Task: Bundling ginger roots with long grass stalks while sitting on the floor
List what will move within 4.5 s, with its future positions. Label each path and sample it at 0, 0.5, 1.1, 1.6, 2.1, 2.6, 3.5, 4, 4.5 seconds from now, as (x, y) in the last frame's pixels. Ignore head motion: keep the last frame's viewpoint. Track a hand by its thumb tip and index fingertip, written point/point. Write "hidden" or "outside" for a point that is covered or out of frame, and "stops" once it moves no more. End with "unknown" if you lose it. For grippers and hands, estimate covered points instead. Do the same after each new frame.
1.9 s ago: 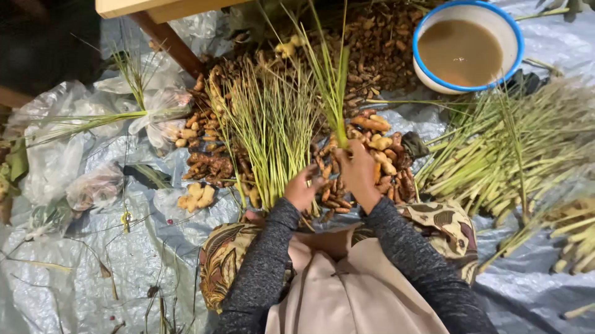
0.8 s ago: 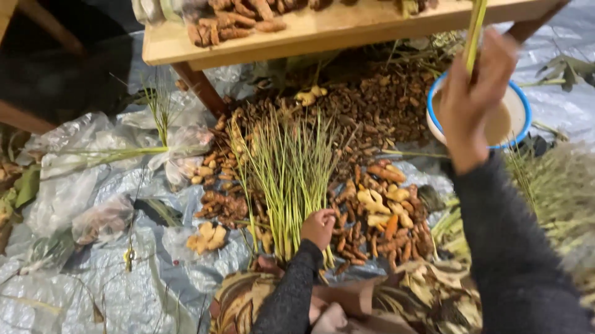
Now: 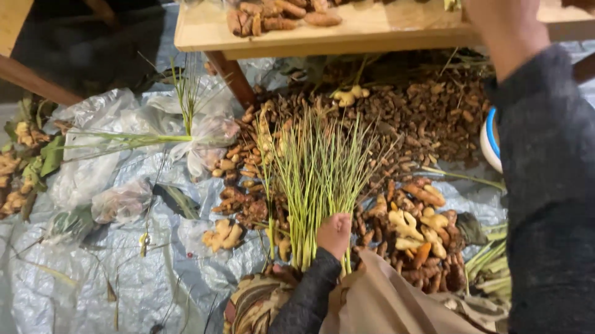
small heap of turmeric and ginger roots: (416, 252) (416, 252) (410, 246) (417, 253) (418, 265) (420, 263) (419, 264) (413, 270) (413, 270)
left hand: (349, 222)/(349, 219) (328, 221)/(326, 217) (333, 247)/(332, 241) (345, 263)/(337, 247) (353, 274)/(341, 244) (351, 271)/(341, 238) (332, 248)/(322, 231) (311, 247)/(304, 234) (353, 277)/(361, 274)
right hand: (400, 84)/(402, 73) (365, 268)/(352, 246) (413, 242)/(415, 232) (419, 258)/(472, 249) (432, 268)/(446, 253) (408, 260)/(438, 247) (383, 250)/(386, 240) (330, 268)/(345, 263) (359, 296)/(357, 283)

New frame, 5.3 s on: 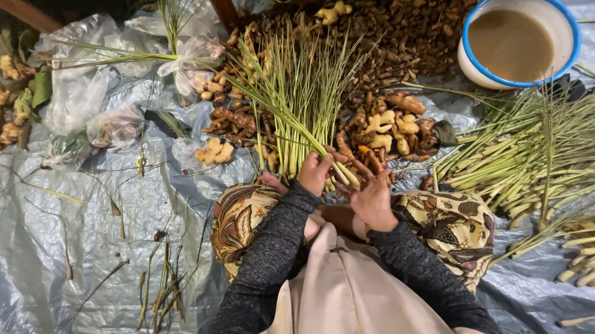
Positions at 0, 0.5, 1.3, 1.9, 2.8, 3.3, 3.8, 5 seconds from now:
lemongrass bundle: (299, 128) (319, 127) (310, 117) (266, 119) (312, 110) (300, 109) (282, 125) (282, 141)
left hand: (331, 154)/(332, 149) (359, 173)/(353, 165) (334, 154)/(339, 150) (288, 142)/(291, 140) (324, 160)/(324, 161) (327, 149)/(325, 150) stops
right hand: (396, 165)/(356, 157) (382, 155)/(356, 151) (342, 173)/(337, 176) (336, 170)/(338, 161) (333, 152)/(338, 146) (342, 139)/(332, 148) (320, 156)/(320, 168) (338, 166)/(344, 156)

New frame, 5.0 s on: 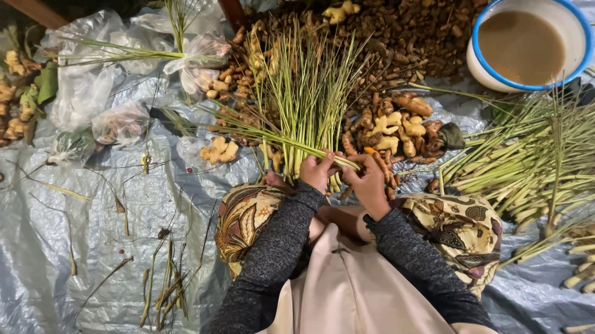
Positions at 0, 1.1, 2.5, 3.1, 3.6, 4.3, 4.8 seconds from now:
lemongrass bundle: (288, 142) (289, 144) (275, 146) (318, 153) (301, 151) (289, 156) (291, 157)
left hand: (333, 152)/(332, 154) (327, 149)/(325, 150) (315, 152)/(316, 150) (354, 175)/(352, 173) (333, 159)/(330, 159) (334, 161)/(332, 162) (322, 155)/(320, 158)
right hand: (344, 168)/(351, 159) (358, 162)/(358, 159) (396, 165)/(399, 169) (367, 174)/(366, 169) (412, 171)/(394, 168) (390, 171)/(397, 140) (373, 171)/(370, 177)

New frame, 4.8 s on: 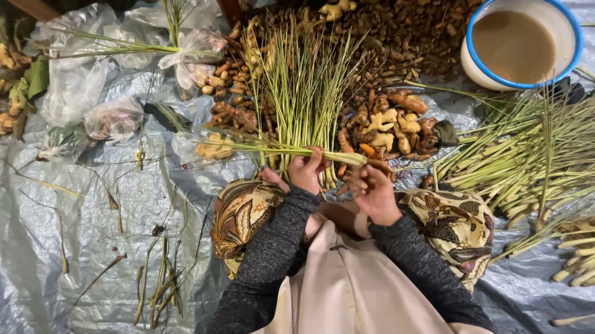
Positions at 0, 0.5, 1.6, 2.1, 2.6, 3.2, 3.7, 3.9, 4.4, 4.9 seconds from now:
lemongrass bundle: (288, 150) (298, 136) (330, 111) (401, 95) (404, 101) stops
lemongrass bundle: hidden hidden hidden hidden hidden (344, 121) (337, 111) (304, 103) (307, 119) (292, 110)
left hand: (319, 149)/(317, 153) (346, 165)/(341, 164) (346, 166)/(339, 168) (301, 143)/(300, 139) (306, 145)/(306, 141) (315, 147)/(318, 147) (346, 156)/(351, 155) (331, 147)/(336, 146) (338, 156)/(336, 151) (334, 152)/(334, 152)
right hand: (370, 165)/(367, 171) (378, 171)/(369, 140) (341, 185)/(344, 188) (373, 149)/(390, 134) (324, 168)/(334, 165) (341, 170)/(337, 169) (342, 178)/(337, 185) (334, 182)/(335, 180) (362, 163)/(344, 166) (350, 161)/(345, 160)

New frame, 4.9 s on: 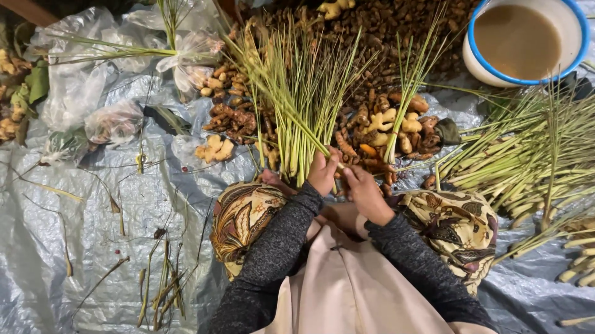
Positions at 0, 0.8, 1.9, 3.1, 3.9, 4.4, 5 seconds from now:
lemongrass bundle: (290, 111) (272, 143) (310, 147) (293, 154) (290, 152) (291, 142) (307, 115)
left hand: (333, 154)/(333, 154) (323, 149)/(324, 149) (351, 168)/(351, 163) (318, 150)/(318, 152) (321, 150)/(322, 152) (339, 157)/(339, 156) (354, 175)/(350, 166)
right hand: (349, 163)/(345, 162) (401, 158)/(405, 161) (355, 169)/(359, 159) (384, 160)/(375, 162) (359, 174)/(364, 181) (394, 165)/(384, 139) (348, 178)/(343, 176)

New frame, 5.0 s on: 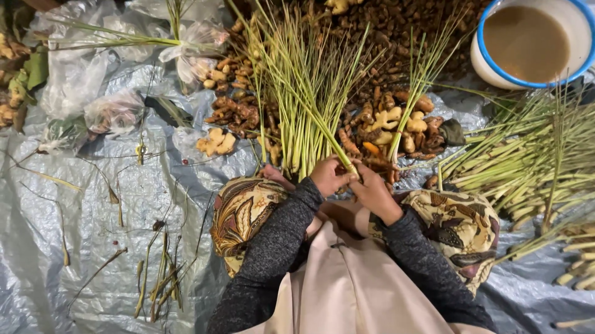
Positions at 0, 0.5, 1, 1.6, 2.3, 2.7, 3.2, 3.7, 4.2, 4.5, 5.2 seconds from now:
lemongrass bundle: (311, 111) (335, 100) (342, 104) (331, 106) (410, 91) (402, 107) stops
lemongrass bundle: hidden hidden hidden hidden hidden (327, 119) (327, 119) (337, 121) (353, 116) (303, 102) (284, 112)
left hand: (357, 173)/(353, 165) (361, 176)/(358, 165) (354, 161)/(350, 144) (350, 155)/(347, 150) (314, 144)/(317, 139) (296, 141)/(297, 135) (298, 141)/(299, 135) (318, 147)/(321, 143) (353, 165)/(351, 164) (323, 143)/(325, 142) (309, 141)/(311, 134)
right hand: (352, 177)/(346, 174) (346, 179)/(344, 173) (341, 178)/(345, 176) (336, 180)/(339, 183) (384, 144)/(398, 143) (336, 168)/(338, 169) (321, 159)/(331, 151) (333, 157)/(331, 158) (346, 178)/(344, 171) (352, 167)/(353, 163) (353, 149)/(350, 141)

